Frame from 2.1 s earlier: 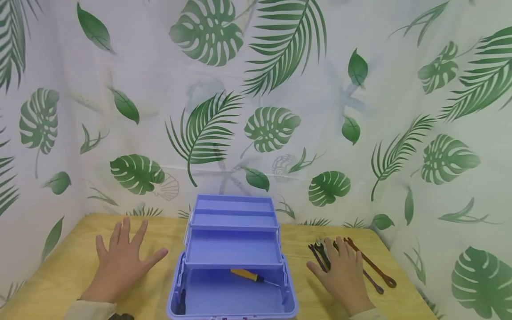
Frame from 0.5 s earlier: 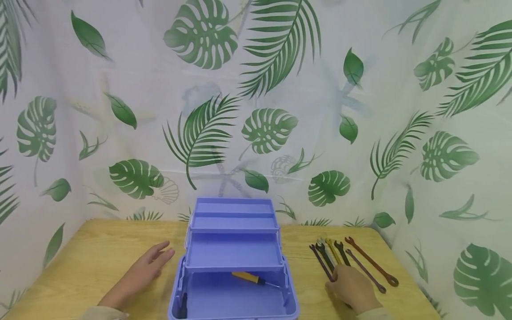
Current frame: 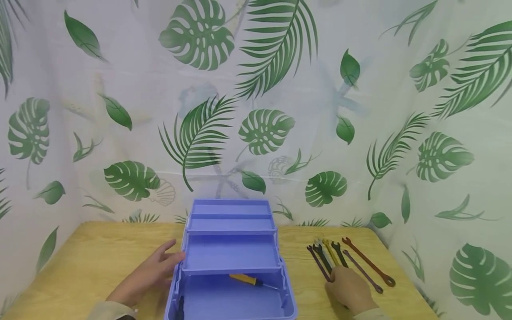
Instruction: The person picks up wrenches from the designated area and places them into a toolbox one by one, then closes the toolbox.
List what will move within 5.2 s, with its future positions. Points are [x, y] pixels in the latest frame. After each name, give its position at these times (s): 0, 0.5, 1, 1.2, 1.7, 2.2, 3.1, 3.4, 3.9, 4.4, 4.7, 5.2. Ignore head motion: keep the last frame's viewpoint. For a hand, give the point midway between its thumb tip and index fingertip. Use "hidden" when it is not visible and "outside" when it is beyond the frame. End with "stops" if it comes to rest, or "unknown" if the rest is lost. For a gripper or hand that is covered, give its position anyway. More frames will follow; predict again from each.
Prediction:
right hand: [330, 276] [331, 278] [331, 279] [332, 278] [333, 280] [334, 275] [328, 269] [329, 272] [329, 271] [327, 265] [328, 269] [329, 264]

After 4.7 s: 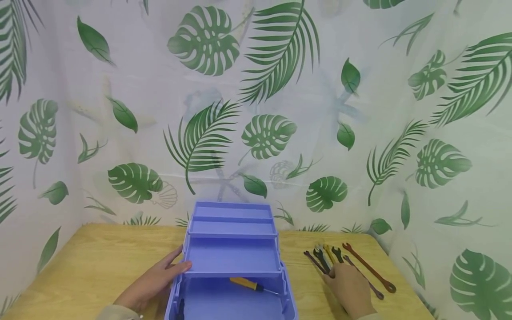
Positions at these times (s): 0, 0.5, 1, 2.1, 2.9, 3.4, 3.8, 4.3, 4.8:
shiny purple wrench: [318, 265] [315, 262] [312, 252] [300, 232] [268, 241] [257, 255] [253, 263] [251, 265] [247, 267]
right hand: [328, 273] [330, 268] [326, 257] [313, 234] [285, 238] [278, 248] [275, 254] [273, 256] [271, 257]

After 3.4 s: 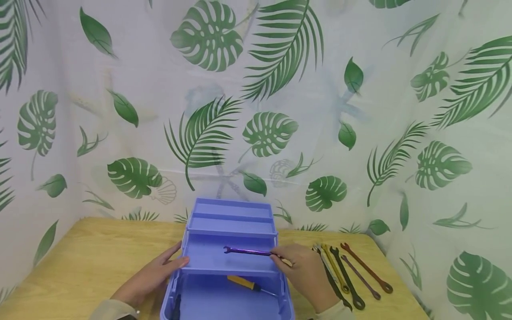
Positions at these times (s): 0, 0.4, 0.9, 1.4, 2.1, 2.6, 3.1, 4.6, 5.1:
shiny purple wrench: [256, 252] [252, 260] [249, 262] [246, 265] [241, 268] stops
right hand: [277, 246] [273, 252] [271, 254] [269, 255] [267, 255] [270, 251] [288, 239] [347, 299] [348, 299]

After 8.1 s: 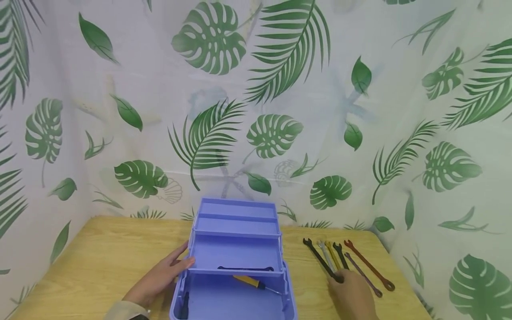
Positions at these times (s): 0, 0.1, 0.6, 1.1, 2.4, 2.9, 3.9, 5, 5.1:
large black wrench: [322, 260] [323, 260] [319, 256] [315, 246] [277, 253] [260, 254] [242, 258] stops
right hand: [332, 269] [333, 267] [334, 260] [330, 251] [301, 252] [287, 251] [271, 250] stops

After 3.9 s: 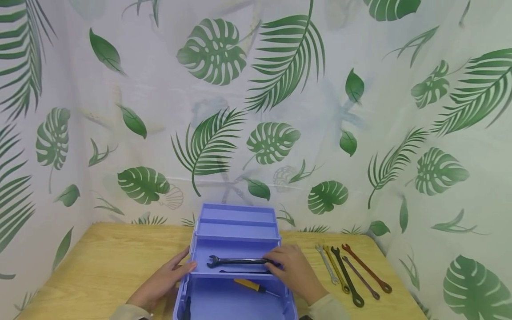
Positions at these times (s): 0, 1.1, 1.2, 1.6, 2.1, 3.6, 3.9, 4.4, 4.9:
right hand: [271, 253] [268, 255] [269, 254] [270, 256] [287, 247] [336, 273] stops

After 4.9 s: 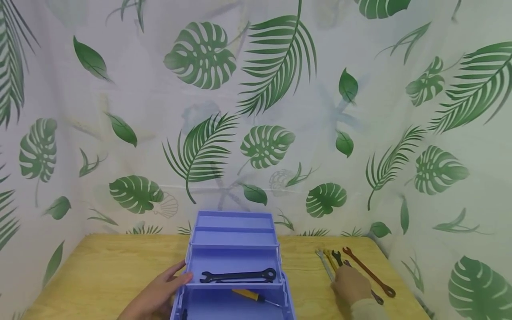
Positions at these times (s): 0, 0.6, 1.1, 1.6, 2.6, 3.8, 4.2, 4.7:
silver wrench: [327, 268] [328, 268] [327, 268] [325, 270] [321, 268] [318, 250] [314, 249] [308, 249]
right hand: [336, 276] [336, 276] [336, 276] [335, 276] [332, 270] [329, 248] [325, 248] [321, 249]

